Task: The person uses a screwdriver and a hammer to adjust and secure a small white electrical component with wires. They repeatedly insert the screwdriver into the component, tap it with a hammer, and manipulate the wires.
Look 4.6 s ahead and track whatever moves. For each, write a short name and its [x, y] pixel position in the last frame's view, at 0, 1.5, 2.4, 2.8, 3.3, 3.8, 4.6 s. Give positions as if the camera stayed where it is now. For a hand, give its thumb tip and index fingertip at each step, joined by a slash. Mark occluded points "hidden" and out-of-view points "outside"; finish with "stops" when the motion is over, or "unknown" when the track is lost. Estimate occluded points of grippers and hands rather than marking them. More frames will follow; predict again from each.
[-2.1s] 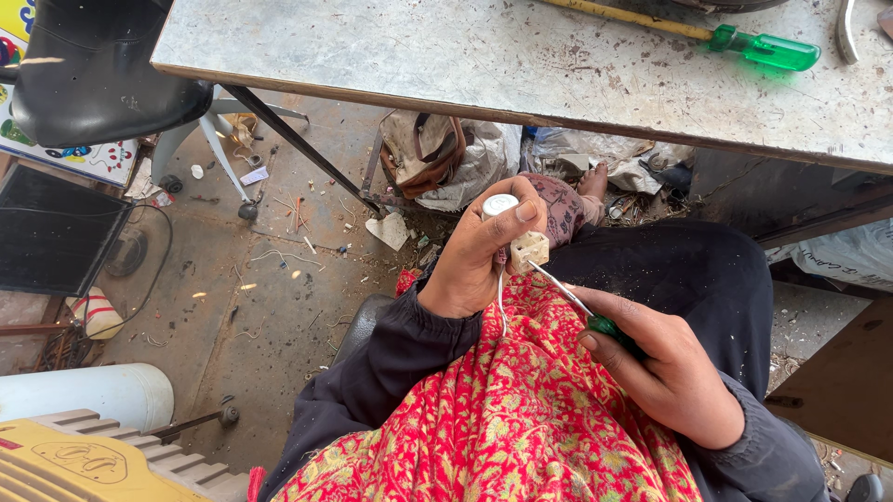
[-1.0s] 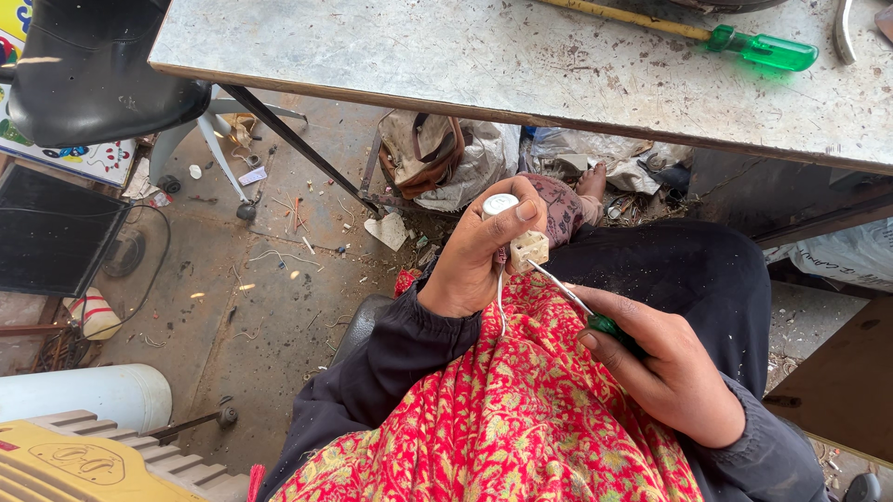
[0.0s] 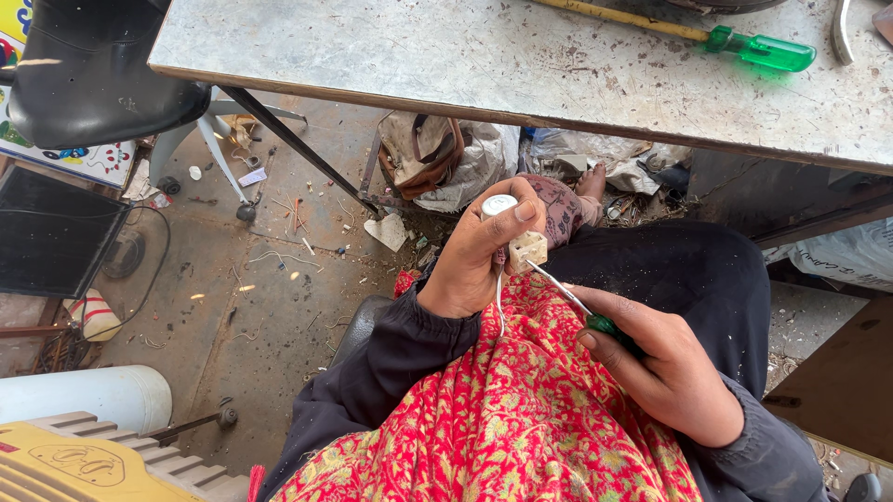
small white electrical component with cylinder and wires: [515, 236] [507, 244] [481, 261] [461, 270] [381, 292] [330, 307] [364, 261]
short screwdriver with dark green handle: [589, 317] [587, 331] [581, 338] [558, 323] [496, 315] [443, 302] [465, 264]
left hand: [526, 206]/[527, 218] [524, 221]/[510, 225] [526, 255]/[498, 253] [503, 259]/[474, 259] [414, 278]/[390, 274] [350, 311]/[336, 271] [409, 286]/[358, 227]
right hand: [586, 341]/[571, 287] [591, 352]/[562, 290] [585, 363]/[556, 306] [577, 355]/[545, 302] [522, 349]/[473, 300] [473, 328]/[419, 290] [485, 290]/[446, 243]

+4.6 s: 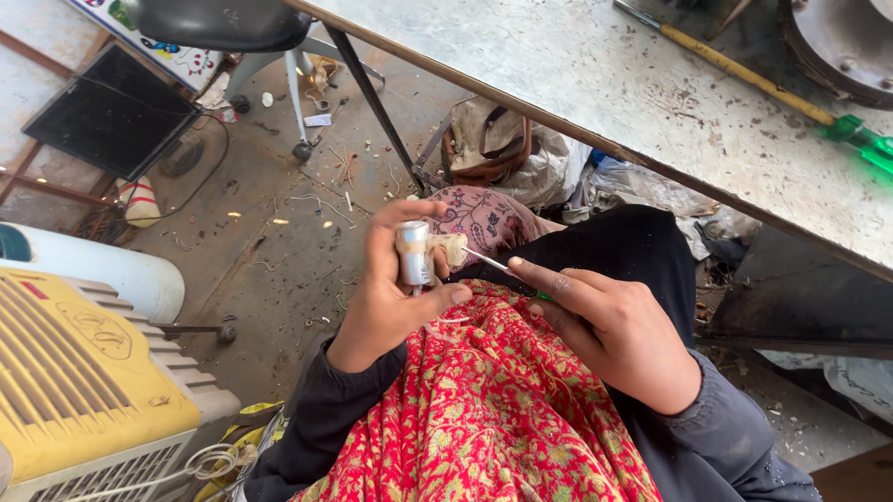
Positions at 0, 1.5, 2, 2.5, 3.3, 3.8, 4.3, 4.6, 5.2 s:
small white electrical component with cylinder and wires: [427, 252] [413, 292] [418, 351] [446, 359] [443, 348] [443, 327] [465, 335] [452, 312] [427, 322]
short screwdriver with dark green handle: [527, 283] [519, 311] [553, 342] [572, 354] [555, 365] [561, 352] [541, 359] [541, 345] [545, 351]
left hand: [463, 289]/[430, 217] [440, 323]/[395, 276] [458, 365]/[445, 323] [474, 387]/[476, 338] [463, 390]/[482, 349] [455, 348]/[485, 332] [447, 344]/[494, 338] [429, 317]/[485, 320] [435, 358]/[465, 309]
right hand: [540, 314]/[515, 257] [536, 339]/[501, 299] [577, 364]/[536, 327] [599, 383]/[554, 341] [590, 394]/[547, 361] [583, 376]/[541, 341] [568, 373]/[533, 348] [574, 374]/[539, 335] [575, 378]/[536, 338]

